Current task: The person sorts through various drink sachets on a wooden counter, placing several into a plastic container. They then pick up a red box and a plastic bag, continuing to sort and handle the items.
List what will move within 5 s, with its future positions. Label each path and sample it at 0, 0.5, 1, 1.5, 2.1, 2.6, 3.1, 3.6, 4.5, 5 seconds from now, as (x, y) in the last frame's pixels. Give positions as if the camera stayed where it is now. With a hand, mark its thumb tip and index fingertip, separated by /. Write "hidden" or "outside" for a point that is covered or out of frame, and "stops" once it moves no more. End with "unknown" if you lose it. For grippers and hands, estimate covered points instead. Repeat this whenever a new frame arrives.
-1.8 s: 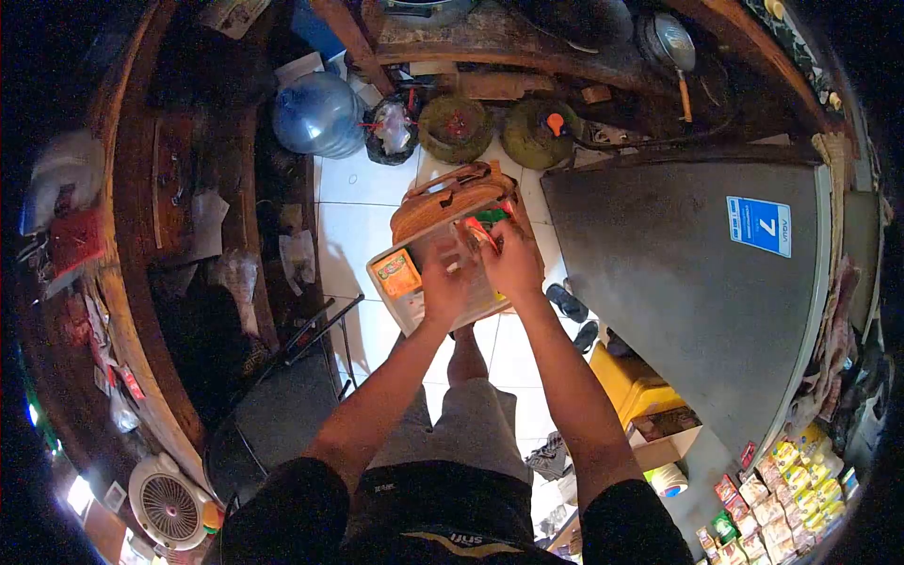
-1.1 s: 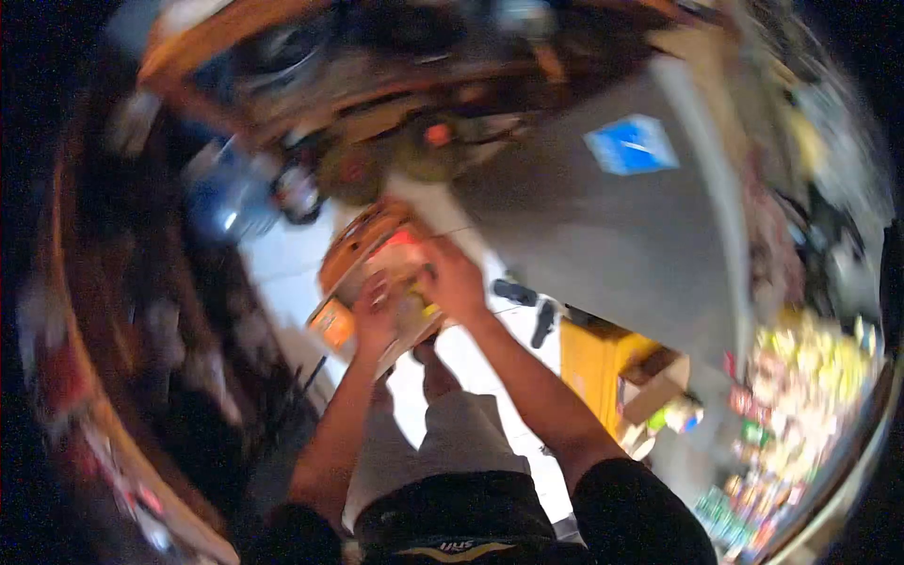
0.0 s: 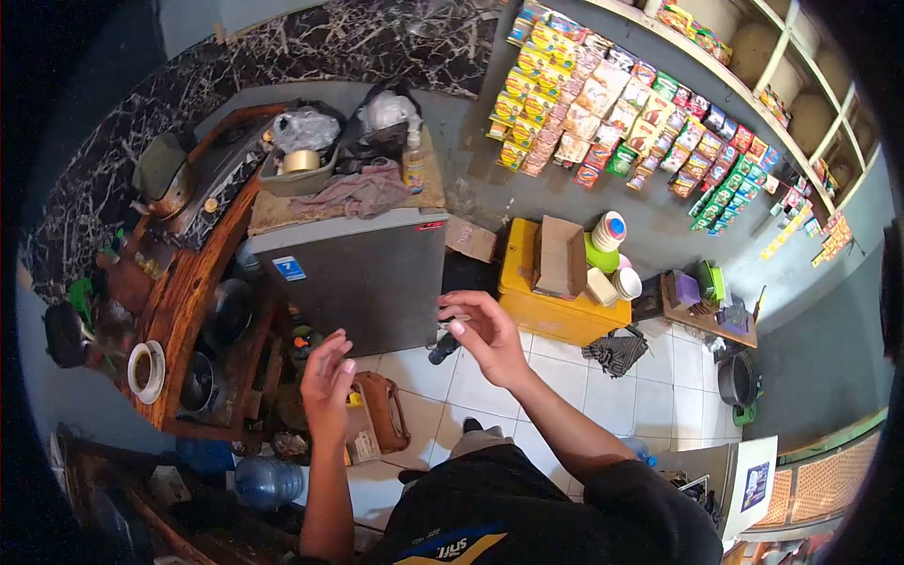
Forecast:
left hand: (351, 365)/(341, 340) (435, 318)/(419, 296) (368, 541)/(341, 533) outside outside outside outside outside outside outside
right hand: (451, 328)/(449, 301) (519, 283)/(510, 262) (378, 460)/(346, 449) outside outside outside outside outside outside outside

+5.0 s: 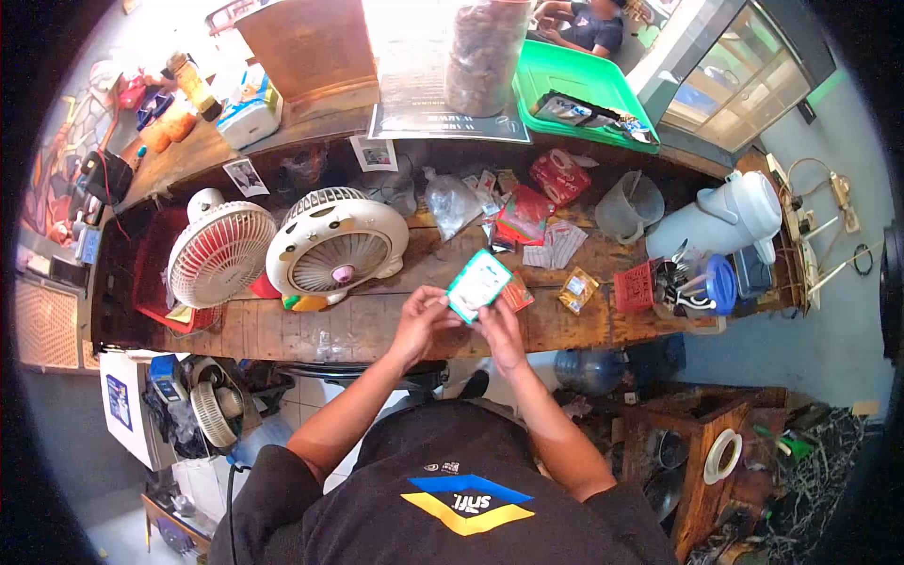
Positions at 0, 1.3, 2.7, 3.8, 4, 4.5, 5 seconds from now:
green and white sachets: (479, 285) (586, 303) (580, 301) (586, 279) (587, 283) (580, 284) (568, 284)
bunch of small white sachets: hidden hidden hidden hidden hidden (485, 187) (485, 228)
small dark foil wrapper: (493, 239) (493, 239) (512, 255) stops
left hand: (444, 297)/(445, 295) (492, 177)/(483, 170) (512, 241)/(503, 234) (489, 191)/(461, 184) (490, 197)/(461, 188) (491, 192)/(473, 181) (490, 228)/(486, 228)
right hand: (482, 307)/(479, 288) (597, 286)/(572, 285) (575, 293)/(568, 280) (581, 269)/(573, 257) (582, 274)/(574, 262) (575, 273)/(568, 261) (561, 275)/(555, 264)

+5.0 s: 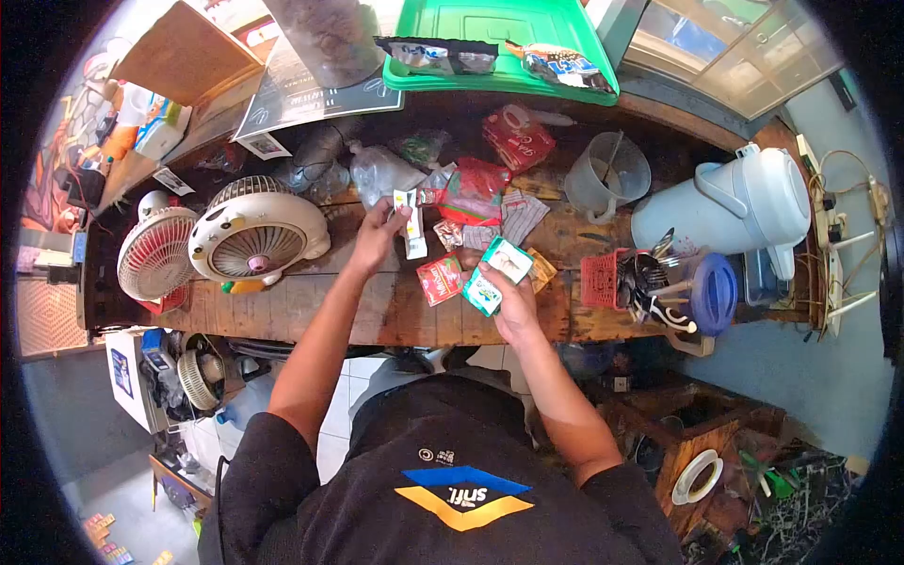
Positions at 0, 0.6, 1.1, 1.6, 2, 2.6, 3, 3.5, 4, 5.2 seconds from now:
green and white sachets: (497, 275) (451, 329) (423, 387) (447, 443) (477, 489) (502, 491) (499, 477) (496, 472) (498, 473) hidden
bunch of small white sachets: (405, 205) (358, 233) (348, 285) (416, 391) (465, 444) (476, 478) (473, 475) (472, 475) (471, 474) hidden
small white sachet with red mark: (415, 240) (383, 238) (369, 260) (358, 280) stops
small white sachets with red and yellow print: (429, 196) (415, 245) stops
left hand: (408, 206)/(410, 204) (364, 233)/(366, 231) (362, 277)/(370, 293) (425, 376)/(429, 397) (462, 443)/(471, 442) (464, 480)/(471, 478) (464, 475)/(471, 473) (465, 473)/(478, 469) (462, 473)/(476, 466) (421, 514)/(438, 505)
right hand: (483, 265)/(482, 250) (439, 317)/(445, 300) (420, 380)/(429, 358) (452, 445)/(460, 423) (481, 494)/(493, 483) (501, 494)/(511, 490) (499, 478)/(514, 475) (492, 475)/(518, 472) (493, 476)/(513, 474) (478, 522)/(488, 513)

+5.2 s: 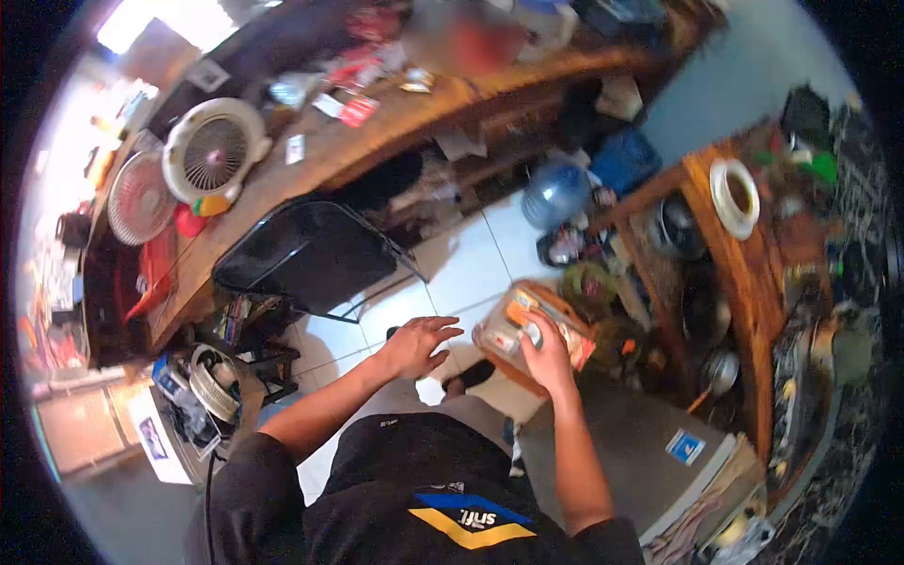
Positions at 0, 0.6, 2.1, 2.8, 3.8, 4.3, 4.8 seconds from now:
small white sachet with red mark: (295, 148) (295, 148) (293, 102) (322, 88) (289, 117) (284, 122) (277, 135)
small white sachets with red and yellow print: (328, 105) (328, 105) (331, 102) (362, 54) (340, 55) (344, 63) (338, 48)
left hand: (444, 353)/(459, 332) (280, 243)/(283, 220) (299, 92)/(291, 98) (326, 84)/(317, 83) (285, 107)/(300, 121) (279, 111)/(293, 123) (273, 125)/(286, 137)
right hand: (521, 335)/(525, 316) (329, 230)/(333, 208) (338, 95)/(331, 86) (358, 51)/(361, 53) (324, 61)/(343, 53) (342, 71)/(352, 58) (327, 49)/(337, 48)

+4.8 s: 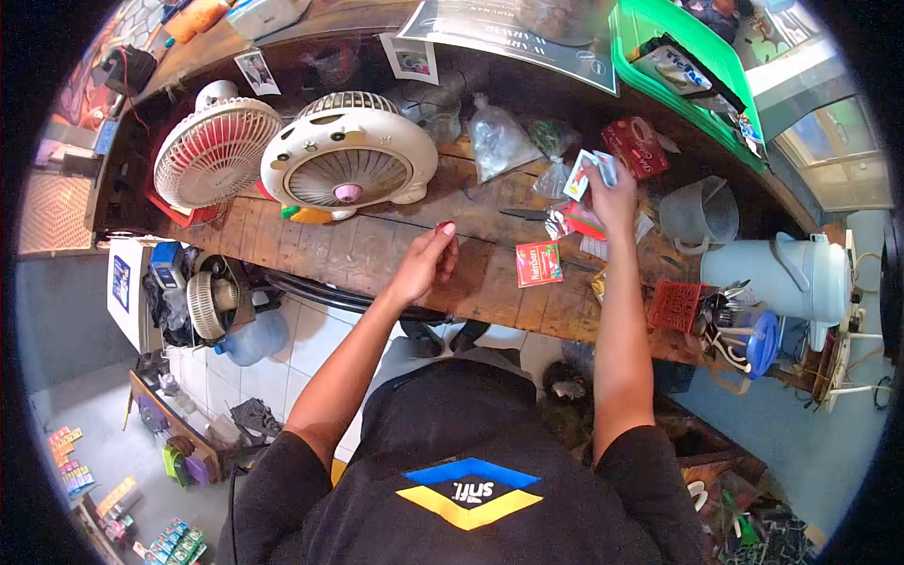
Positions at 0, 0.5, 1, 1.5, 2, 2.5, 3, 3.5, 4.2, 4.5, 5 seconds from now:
small white sachet with red mark: (444, 230) (419, 255) (366, 331) (451, 435) (468, 486) (483, 477) (473, 461) (480, 463) hidden hidden hidden
small white sachets with red and yellow print: (589, 174) (533, 282) (448, 363) (459, 459) (474, 519) (491, 486) (469, 468) (466, 450) stops
left hand: (449, 225)/(452, 250) (428, 252)/(426, 279) (388, 320)/(398, 334) (473, 428)/(441, 431) (483, 487)/(469, 493) (479, 477)/(483, 473) (471, 461)/(475, 459) (475, 457)/(486, 461) (446, 506)/(455, 506) (432, 508)/(440, 507) (369, 457)/(378, 459)
right hand: (581, 168)/(588, 170) (533, 270)/(521, 266) (446, 357)/(429, 355) (468, 465)/(449, 461) (475, 529)/(471, 522) (496, 499)/(498, 493) (477, 481)/(482, 476) (467, 466)/(474, 460) (473, 522)/(482, 518) (458, 544)/(468, 538) (379, 486)/(389, 477)

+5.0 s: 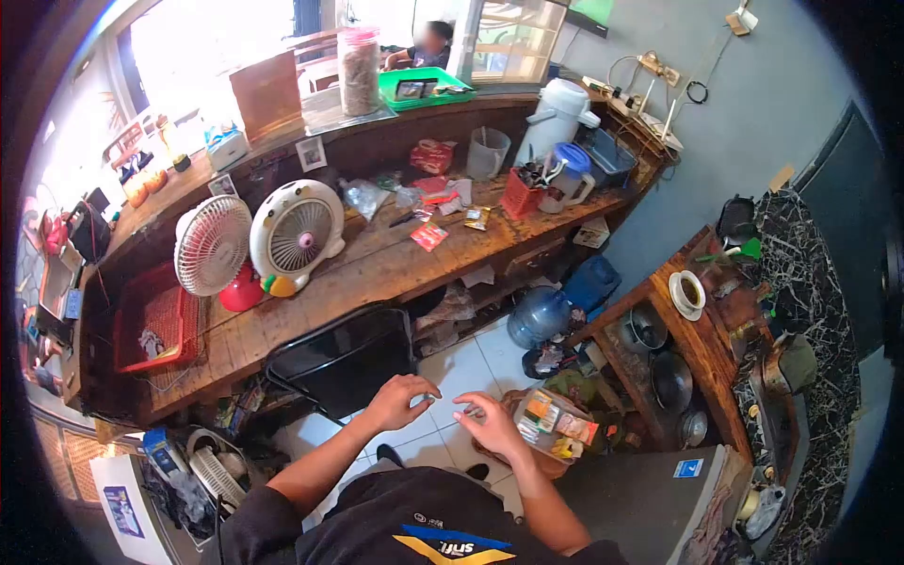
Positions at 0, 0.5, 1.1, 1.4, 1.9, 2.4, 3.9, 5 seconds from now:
red square sachet: (428, 234) (428, 234) (428, 234) (428, 235) (426, 247) (453, 239) (554, 392) (533, 404)
gold sachet: (477, 218) (477, 218) (477, 218) (475, 219) (485, 231) (494, 240) (608, 459) (574, 425)
left hand: (430, 403)/(437, 397) (388, 358)/(387, 352) (436, 244)/(422, 242) (434, 239)/(422, 224) (428, 245)/(416, 227) (450, 229)/(446, 223) (559, 390)/(562, 380) (532, 416)/(541, 405)
right hand: (458, 416)/(458, 402) (418, 370)/(421, 359) (478, 245)/(484, 238) (474, 224)/(479, 207) (492, 222)/(490, 219) (516, 232)/(512, 231) (618, 455)/(618, 453) (581, 427)/(587, 424)

